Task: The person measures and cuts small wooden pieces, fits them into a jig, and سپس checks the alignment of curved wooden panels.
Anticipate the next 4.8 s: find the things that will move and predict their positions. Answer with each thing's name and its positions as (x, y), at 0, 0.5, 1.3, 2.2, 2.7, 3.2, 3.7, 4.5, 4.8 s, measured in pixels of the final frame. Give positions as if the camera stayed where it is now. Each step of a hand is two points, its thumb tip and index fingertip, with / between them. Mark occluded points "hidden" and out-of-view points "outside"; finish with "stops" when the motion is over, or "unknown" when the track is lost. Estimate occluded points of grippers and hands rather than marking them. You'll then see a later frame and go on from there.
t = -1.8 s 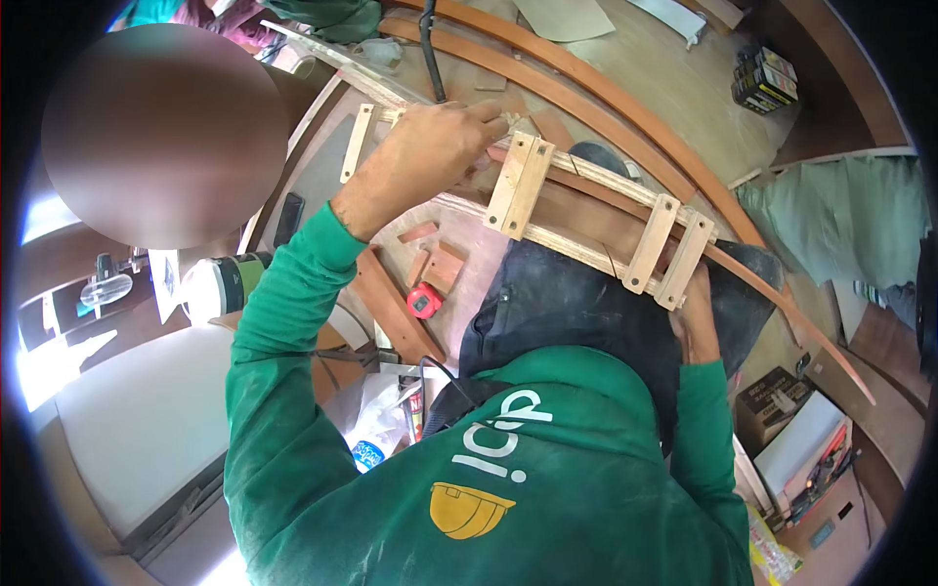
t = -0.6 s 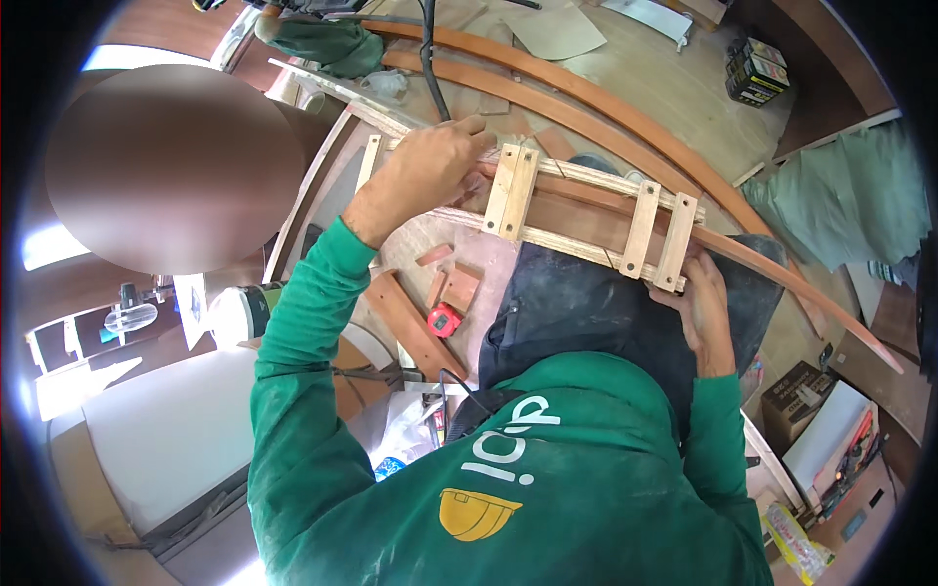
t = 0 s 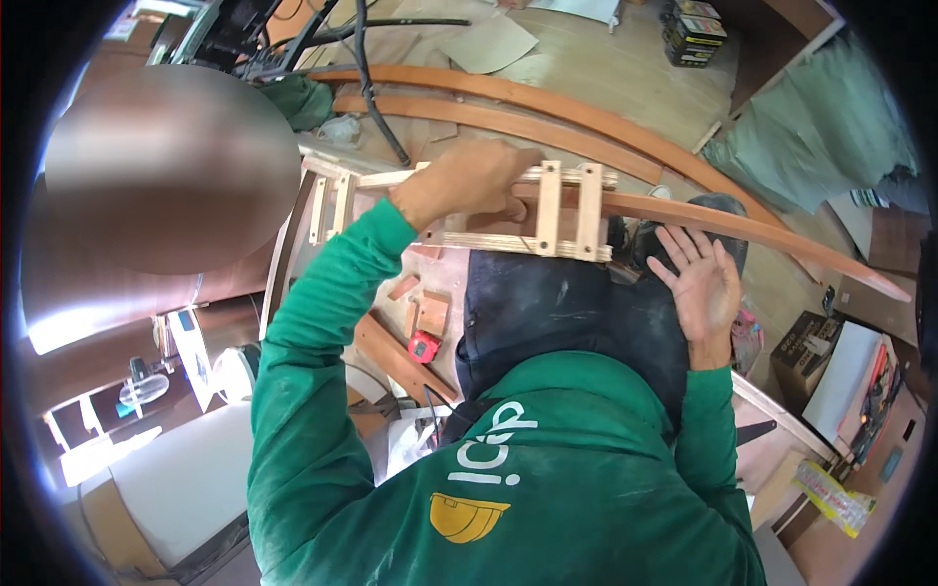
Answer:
wooden miter box jig: (462, 220) (361, 247) (355, 241) (420, 226) (415, 207) (394, 264) (390, 313) (345, 263) (349, 250)
long curved wooden strip: (674, 214) (668, 215) (525, 79) (527, 85) (536, 66) (442, 96) (374, 125) (354, 145) (369, 136)
hand saw with wooden handle: (753, 432) (753, 432) hidden hidden hidden hidden hidden (683, 443) (668, 448)
left hand: (517, 213)/(530, 165) (371, 224)/(388, 186) (368, 217)/(359, 191) (441, 179)/(433, 154) (435, 164)/(420, 147) (399, 209)/(383, 193) (377, 267)/(358, 266) (340, 280)/(339, 276) (342, 287)/(342, 289)
right hand: (720, 244)/(683, 219) (671, 234)/(623, 211) (545, 78)/(512, 90) (588, 119)/(570, 109) (622, 112)/(603, 102) (776, 220)/(771, 202) (752, 284)/(757, 270) (712, 437)/(708, 455) (683, 452)/(682, 465)

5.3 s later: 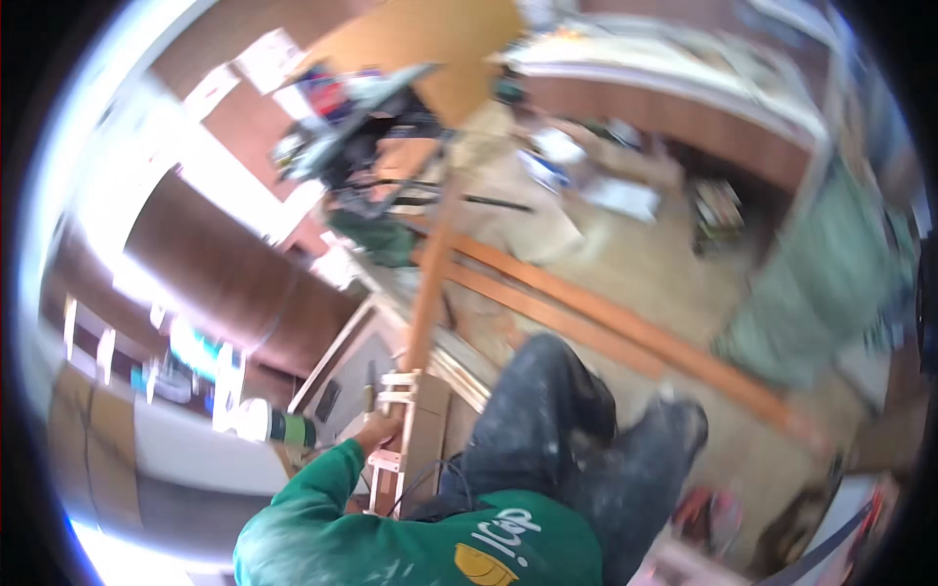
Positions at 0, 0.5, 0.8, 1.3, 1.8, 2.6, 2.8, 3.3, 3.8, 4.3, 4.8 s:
wooden miter box jig: (407, 447) (415, 455) (409, 457) (416, 458) (433, 428) (411, 462) (411, 462) (411, 462) (411, 462) (411, 462) (416, 453)
hand saw with wooden handle: (813, 557) (579, 312) (563, 178) (593, 291) (522, 517) (576, 481) (590, 482) stops
left hand: (401, 416)/(391, 424) (409, 415)/(394, 408) (397, 424)/(391, 417) (398, 422)/(388, 419) (414, 402)/(392, 398) (572, 495)/(550, 461) (577, 501)/(563, 468) (558, 506)/(550, 490) (555, 500)/(544, 486) (423, 493)/(402, 480) (395, 508)/(381, 499)
right hand: (769, 575)/(776, 573) (644, 310)/(655, 314) (597, 204)/(606, 209) (647, 292)/(646, 289) (589, 444)/(600, 435) (620, 364)/(630, 354) (634, 371)/(644, 354) (629, 384)/(635, 368) (622, 398)/(630, 384) (636, 387)/(643, 375) (633, 360)/(637, 356)

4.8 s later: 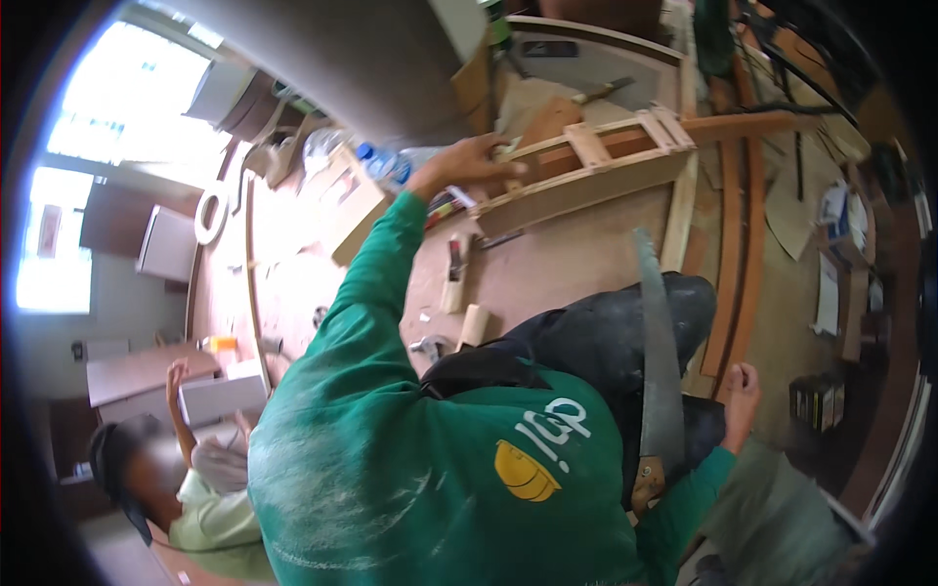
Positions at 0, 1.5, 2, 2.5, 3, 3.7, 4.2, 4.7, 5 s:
wooden miter box jig: (586, 164) (572, 167) (563, 175) (524, 217) (544, 207) (647, 171) (657, 160) (665, 164) (673, 158)
long curved wooden strip: (718, 127) (710, 127) (708, 133) (680, 154) (682, 131) (739, 120) (740, 114) (738, 114) (758, 111)
hand saw with wooden handle: (661, 381) (661, 381) (661, 381) (661, 381) (661, 381) (661, 381) (654, 366) (653, 342) (707, 331)
left hand: (521, 168)/(507, 146) (555, 162)/(541, 156) (548, 171)/(539, 160) (500, 218)/(485, 207) (519, 206)/(515, 194) (636, 163)/(618, 155) (644, 156)/(621, 148) (650, 158)/(630, 148) (659, 159)/(643, 149)
right hand: (736, 366)/(736, 366) (690, 197)/(676, 201) (682, 140)/(659, 156) (635, 173)/(630, 179) (654, 156)/(649, 162) (743, 149)/(726, 151) (708, 429)/(729, 426) (697, 425)/(719, 421) (703, 411)/(725, 403)

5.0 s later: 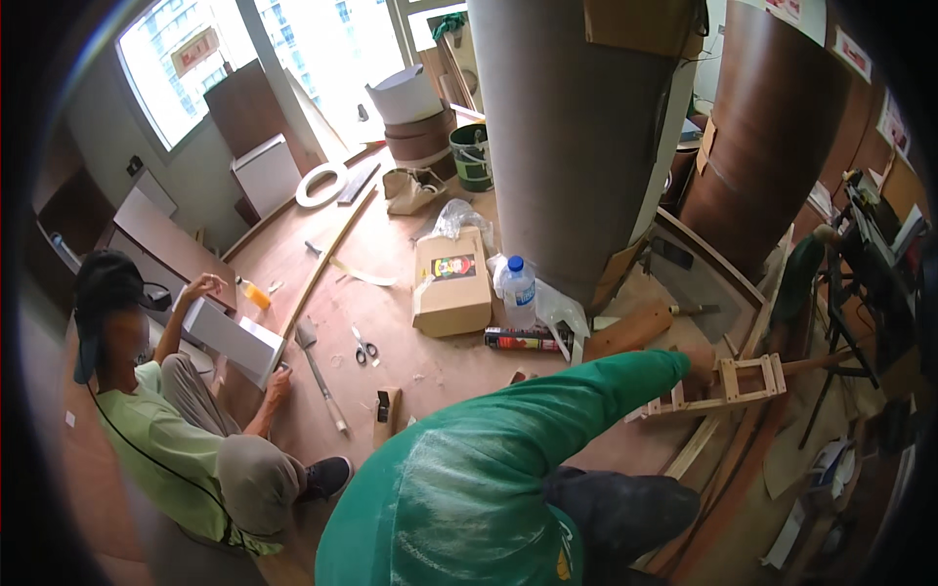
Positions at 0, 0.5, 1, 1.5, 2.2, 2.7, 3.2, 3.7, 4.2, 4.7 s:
long curved wooden strip: (799, 366) (800, 361) (797, 367) (798, 369) (802, 371) (797, 366) (799, 367) (795, 367) (797, 367) (781, 374)
hand saw with wooden handle: (681, 529) (760, 528) (714, 533) (685, 507) (691, 517) (575, 532) stops
left hand: (706, 385)/(698, 372) (702, 383)/(693, 359) (705, 380)/(693, 361) (705, 382)/(692, 360) (695, 393)/(688, 377) (693, 393)/(702, 370) (690, 390)/(694, 369) (674, 392)/(692, 364) (679, 396)/(700, 373) (688, 397)/(705, 371)
right hand: outside outside outside (626, 576)/(622, 574) (621, 583)/(617, 584) outside outside (784, 368)/(772, 377) (775, 359)/(769, 366) (790, 357)/(783, 366)

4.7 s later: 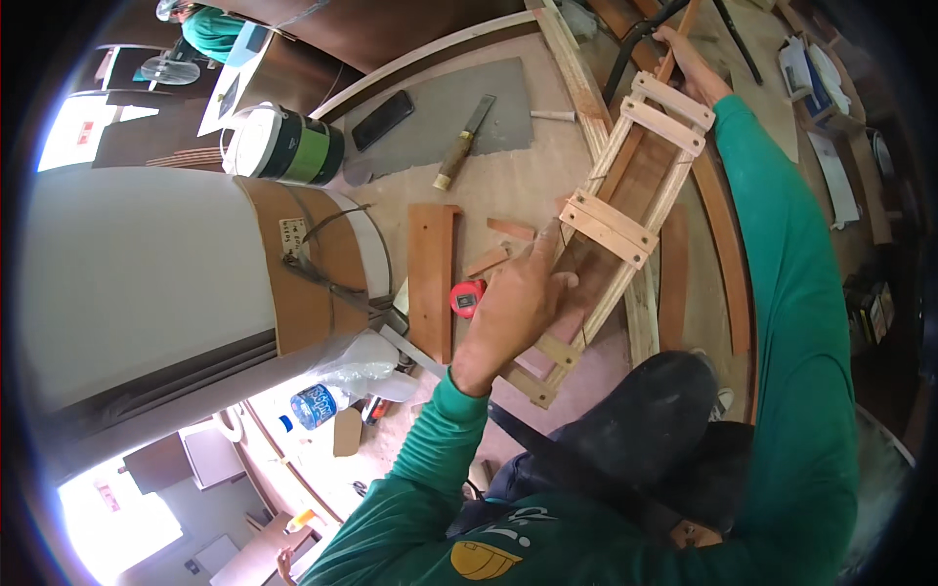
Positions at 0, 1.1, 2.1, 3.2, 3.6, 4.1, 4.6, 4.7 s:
wooden miter box jig: (605, 234) (601, 231) (593, 226) (588, 177) (613, 193) (601, 186) (606, 206) (606, 206)
long curved wooden strip: (661, 73) (631, 124) (624, 160) (690, 22) (729, 58) (693, 42) (654, 137) (654, 137)
hand saw with wooden handle: (594, 476) (594, 476) (594, 476) (647, 501) (813, 458) (694, 425) (644, 366) (638, 362)
left hand: (563, 277)/(549, 217) (568, 270)/(551, 220) (582, 214)/(553, 179) (599, 175)/(586, 160) (595, 187)/(598, 168) (599, 185)/(575, 161) (566, 194)/(547, 153) (557, 145)/(535, 101)
right hand: (646, 29)/(650, 42) (634, 36)/(632, 53) (773, 480)/(791, 447) outside/(699, 583) outside/(752, 551) (659, 557)/(682, 529) (643, 516)/(668, 491) (639, 516)/(665, 492)

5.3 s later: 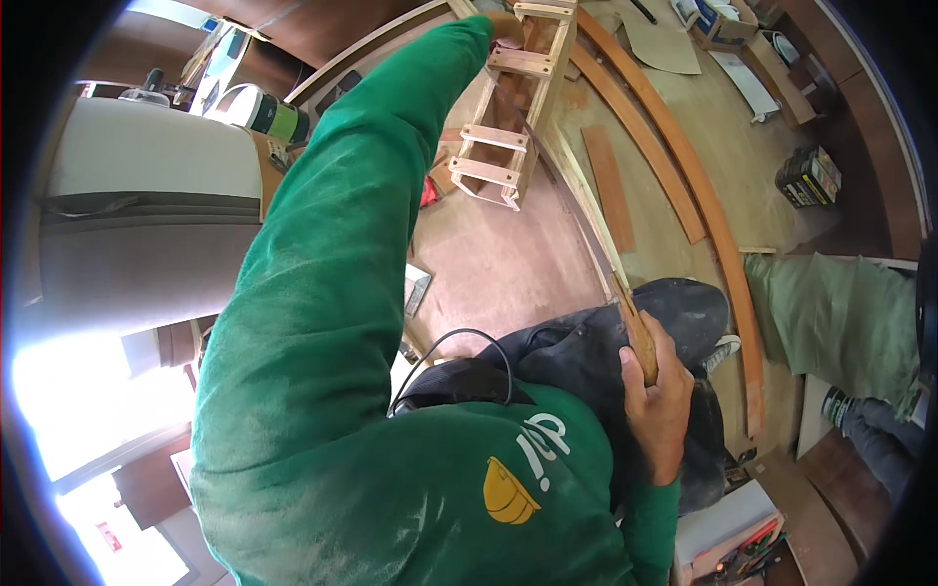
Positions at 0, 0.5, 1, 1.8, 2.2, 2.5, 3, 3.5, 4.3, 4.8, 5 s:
wooden miter box jig: (513, 91) (518, 99) (514, 97) (512, 97) (526, 100) (522, 96) (524, 101) (512, 92) (520, 100) (522, 95) (531, 100)
long curved wooden strip: (513, 81) (518, 96) (514, 95) (518, 84) (534, 40) (533, 37) (537, 37) (523, 30) (532, 36) (533, 35) (545, 40)
hand saw with wooden handle: (589, 234) (596, 234) (589, 243) (576, 211) (589, 225) (560, 173) (583, 220) (550, 178) (579, 214) (551, 160) (592, 231)
left hand: (524, 53)/(512, 49) (530, 56)/(521, 46) (524, 55)/(518, 45) (524, 50)/(521, 40) (529, 39)/(527, 29) (522, 37)/(525, 28) (519, 38)/(523, 30) (514, 36)/(516, 33) (532, 31)/(516, 32) (533, 31)/(515, 32) (548, 30)/(532, 32)
right hand: (630, 351)/(647, 315) (645, 367)/(660, 333) (634, 375)/(651, 343) (627, 337)/(639, 300) (646, 367)/(655, 330) (604, 254)/(610, 220) (637, 364)/(647, 328) (596, 263)/(602, 230) (625, 323)/(632, 288) (587, 233)/(592, 204) (634, 347)/(642, 315)

